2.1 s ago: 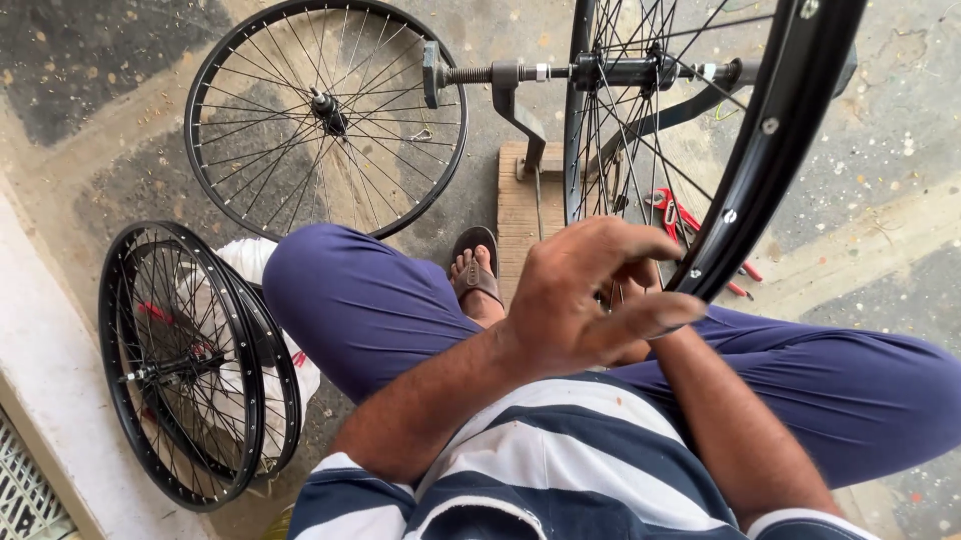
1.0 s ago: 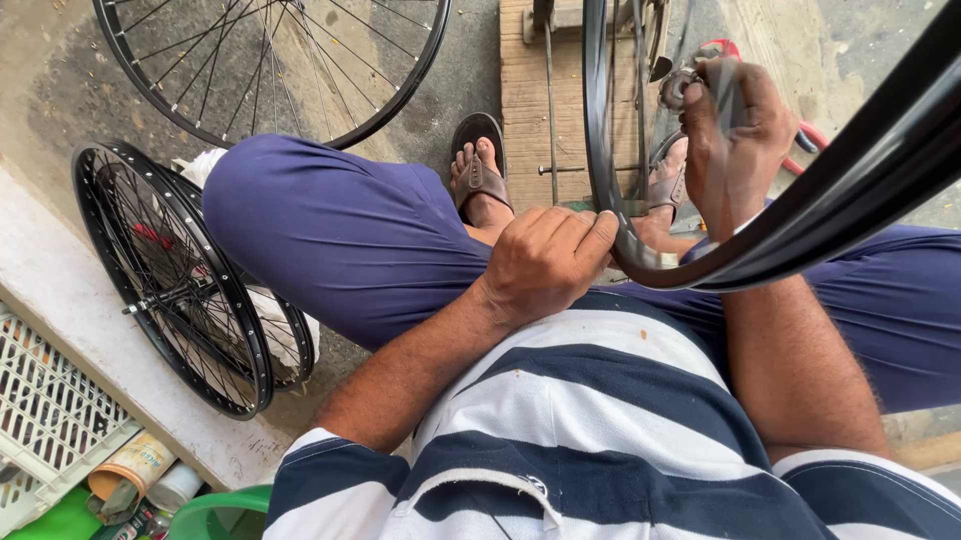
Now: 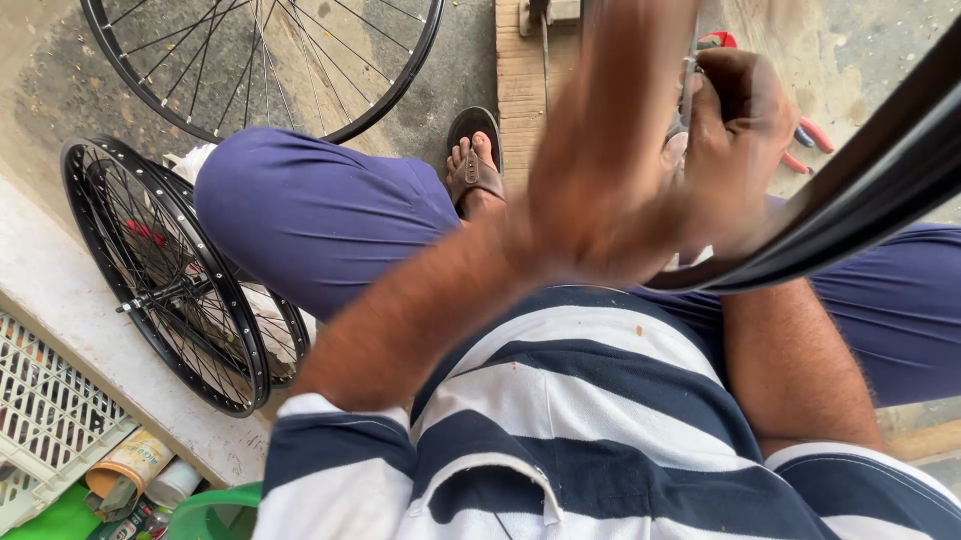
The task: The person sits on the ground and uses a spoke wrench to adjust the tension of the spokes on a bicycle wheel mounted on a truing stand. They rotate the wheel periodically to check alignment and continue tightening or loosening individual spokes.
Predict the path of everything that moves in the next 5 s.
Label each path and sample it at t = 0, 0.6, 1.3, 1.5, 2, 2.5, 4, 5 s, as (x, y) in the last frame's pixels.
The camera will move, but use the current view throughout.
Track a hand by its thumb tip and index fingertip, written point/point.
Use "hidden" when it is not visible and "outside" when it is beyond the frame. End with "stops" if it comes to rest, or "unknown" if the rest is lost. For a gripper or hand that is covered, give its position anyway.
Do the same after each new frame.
black spoked bicycle wheel: (732, 119) (735, 125) (723, 130) (716, 131) (718, 128) (716, 130) (725, 123) (734, 45)
small round metal spoke wrench: (689, 78) (666, 87) (665, 84) (663, 85) (663, 85) (660, 88) (652, 91) hidden
right hand: (687, 70)/(693, 66) (683, 83)/(688, 76) (680, 83)/(685, 76) (670, 82)/(683, 80) (672, 86)/(678, 77) (673, 90)/(675, 81) (669, 88)/(671, 78) (606, 131)/(614, 112)

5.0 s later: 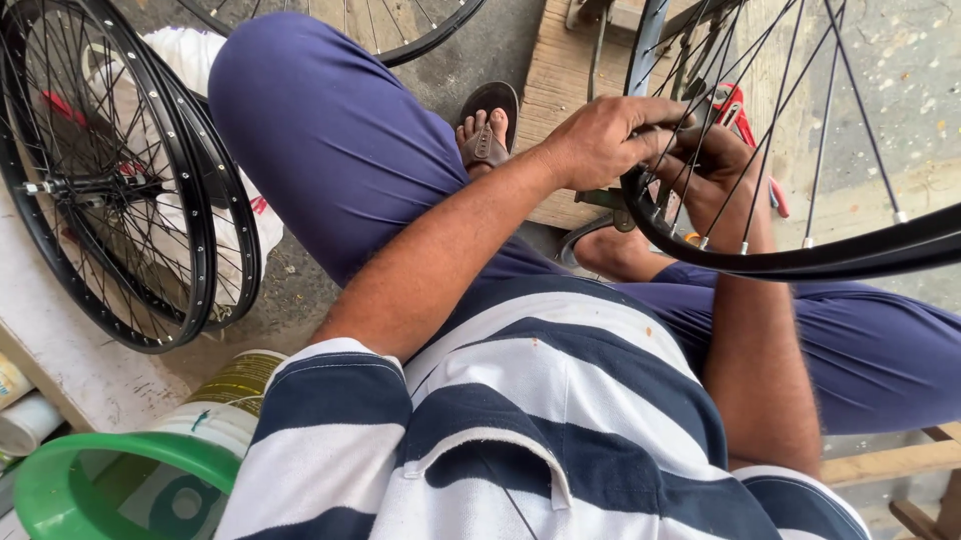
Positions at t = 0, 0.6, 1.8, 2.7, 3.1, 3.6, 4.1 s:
black spoked bicycle wheel: (788, 120) (792, 106) (792, 118) (794, 126) (792, 128) (803, 138) (773, 157)
left hand: (664, 142)/(683, 111) (656, 170)/(655, 142) (701, 131)/(687, 34) (704, 133)/(693, 36) (703, 128)/(691, 35) (670, 110)/(688, 79) (659, 173)/(664, 143)
right hand: (653, 157)/(664, 144) (684, 153)/(691, 140) (649, 148)/(659, 128) (688, 113)/(660, 114) (686, 138)/(703, 123) (666, 139)/(676, 121) (670, 166)/(665, 147)

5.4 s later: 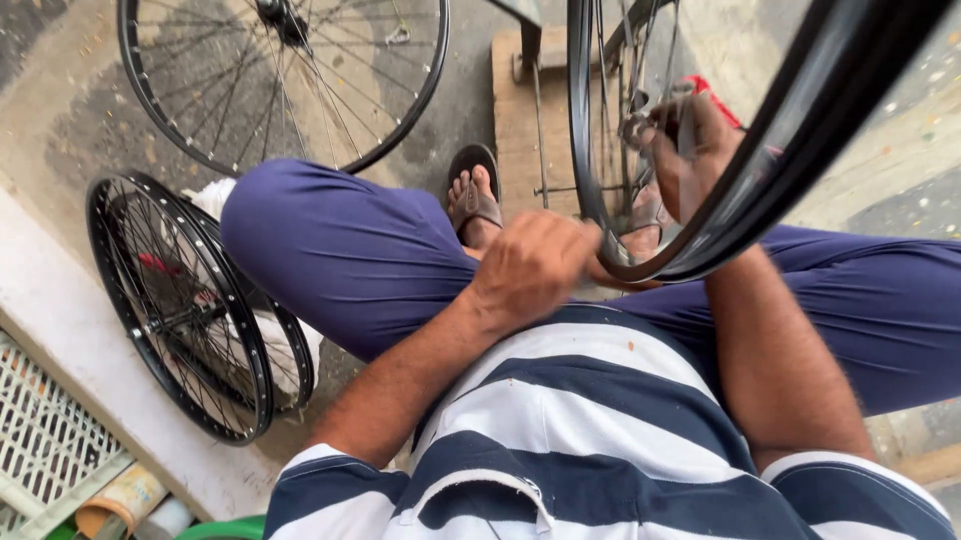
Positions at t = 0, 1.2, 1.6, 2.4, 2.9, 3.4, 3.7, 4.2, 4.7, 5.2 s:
black spoked bicycle wheel: (713, 112) (714, 132) (711, 132) (714, 91) (712, 92) (719, 89) (719, 89) (718, 97) (708, 95) (726, 102)
small round metal spoke wrench: (637, 129) (643, 120) (642, 122) (617, 145) (605, 148) (608, 145) (610, 143) (612, 151) stops
left hand: (607, 252)/(602, 228) (605, 251)/(600, 222) (600, 251)/(598, 224) (624, 108)/(589, 45) (633, 114)/(597, 43) (630, 113)/(596, 44) (630, 113)/(595, 42) (614, 105)/(616, 93) (617, 156)/(628, 124) (629, 194)/(628, 161)
right hand: (648, 130)/(659, 115) (654, 123)/(667, 111) (653, 126)/(664, 113) (625, 140)/(625, 121) (607, 145)/(608, 130) (605, 118)/(594, 128) (615, 147)/(627, 130) (610, 150)/(610, 130) (632, 157)/(636, 133) (646, 134)/(653, 123)

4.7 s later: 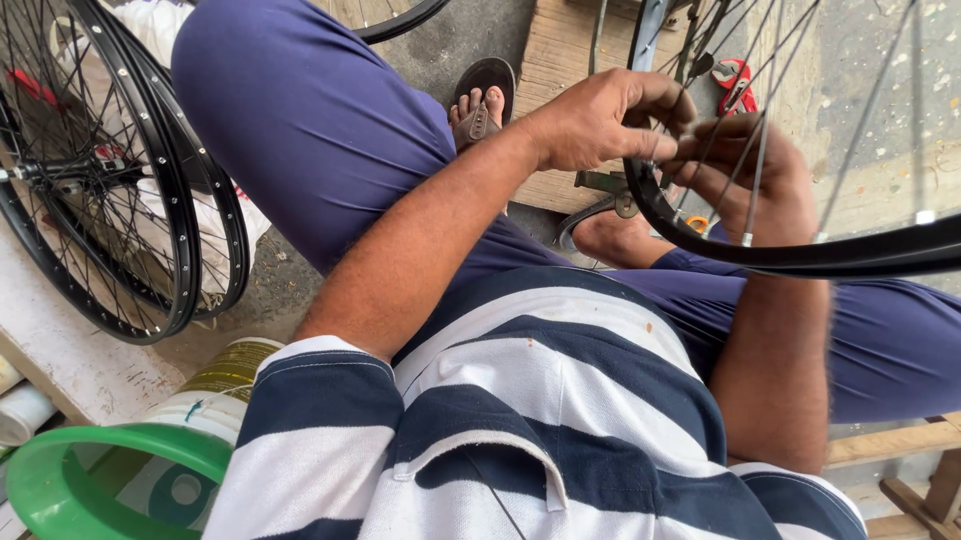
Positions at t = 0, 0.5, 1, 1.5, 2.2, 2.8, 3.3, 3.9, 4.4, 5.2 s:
black spoked bicycle wheel: (788, 120) (804, 133) (852, 153) (823, 154) (811, 166) (810, 170) (818, 168) (829, 169) (784, 133) (781, 131)
small round metal spoke wrench: (660, 148) (660, 151) (660, 154) (719, 132) (720, 127) (718, 127) (717, 130) (681, 146) (668, 156) (659, 146)
left hand: (670, 153)/(689, 122) (671, 197)/(675, 161) (720, 134)/(714, 107) (657, 252)/(682, 223) (648, 248)/(657, 218) (651, 248)/(657, 218) (666, 264)/(670, 228) (672, 276)/(677, 229) (705, 132)/(687, 37) (699, 124)/(682, 36)
right hand: (686, 159)/(699, 135) (700, 139)/(711, 130) (671, 149)/(683, 136) (727, 133)/(739, 123) (726, 133)/(738, 126) (724, 131)/(738, 126) (726, 127)/(738, 126) (693, 140)/(698, 130) (675, 161)/(681, 138) (651, 152)/(667, 138)

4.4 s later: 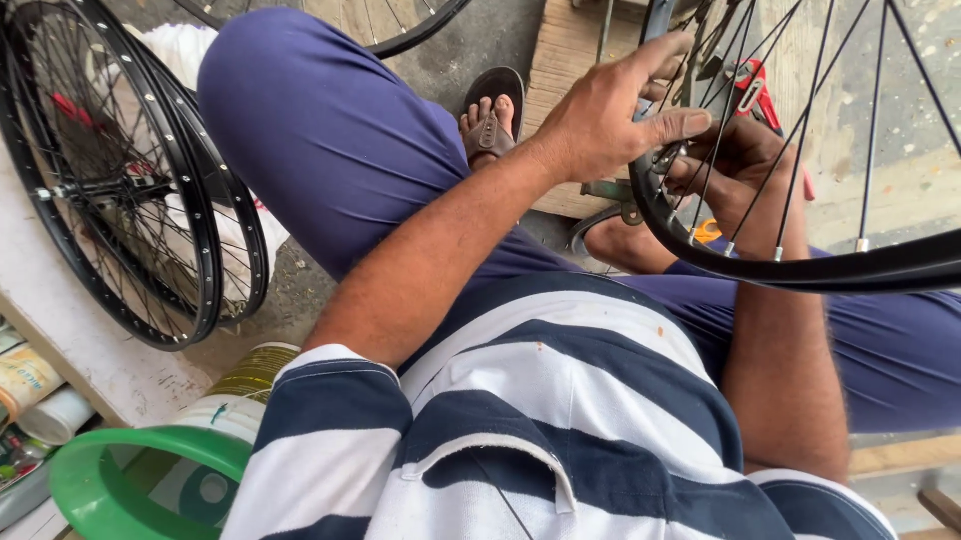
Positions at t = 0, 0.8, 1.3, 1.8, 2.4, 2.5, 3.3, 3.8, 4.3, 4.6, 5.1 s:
black spoked bicycle wheel: (788, 127) (786, 125) (795, 126) (790, 122) (793, 130) (797, 131) (899, 147) (804, 168) (798, 169) (813, 167) (804, 169)
small round metal spoke wrench: (670, 154) (659, 145) (680, 147) (664, 146) (656, 138) (659, 138) (704, 121) (714, 125) stops
left hand: (705, 129)/(686, 33) (700, 122)/(682, 32) (690, 89)/(686, 41) (687, 106)/(690, 82) (678, 163)/(661, 127) (677, 161)/(659, 116) (827, 314)/(813, 243) (637, 246)/(649, 209) (643, 245)/(647, 209) (666, 271)/(664, 231) (657, 270)/(660, 234)
right hand: (677, 159)/(683, 136) (651, 151)/(667, 136) (702, 136)/(711, 115) (668, 145)/(675, 122) (674, 161)/(677, 134) (676, 159)/(677, 132) (716, 118)/(721, 107) (727, 126)/(734, 111) (724, 128)/(730, 116) (725, 120)/(732, 115) (729, 128)/(735, 110)

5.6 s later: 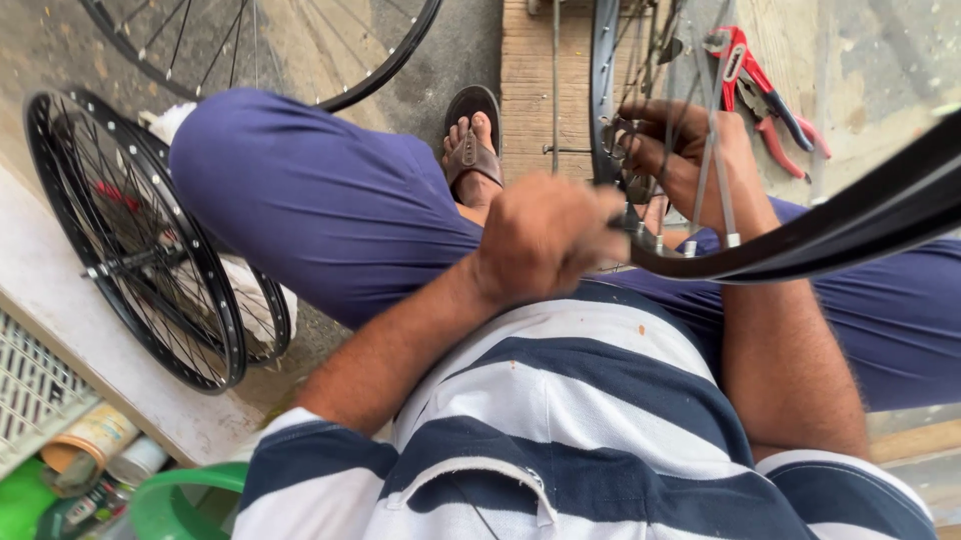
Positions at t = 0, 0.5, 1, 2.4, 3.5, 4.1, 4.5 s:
black spoked bicycle wheel: (766, 120) (730, 89) (733, 84) (742, 90) (771, 119) (760, 126) (765, 124)
small round metal spoke wrench: (617, 135) (615, 137) (610, 134) hidden hidden (657, 107) (656, 108)
left hand: (626, 236)/(613, 193) (656, 73)/(647, 18) (629, 45)/(638, 14) (625, 179)/(638, 141) (719, 303)/(697, 246) (614, 239)/(609, 207) (658, 268)/(641, 227)
right hand: (630, 140)/(628, 110) (624, 144)/(611, 116) (602, 151)/(622, 126) (678, 106)/(698, 95) (639, 100)/(644, 86) (675, 101)/(675, 90) (673, 107)/(678, 91)

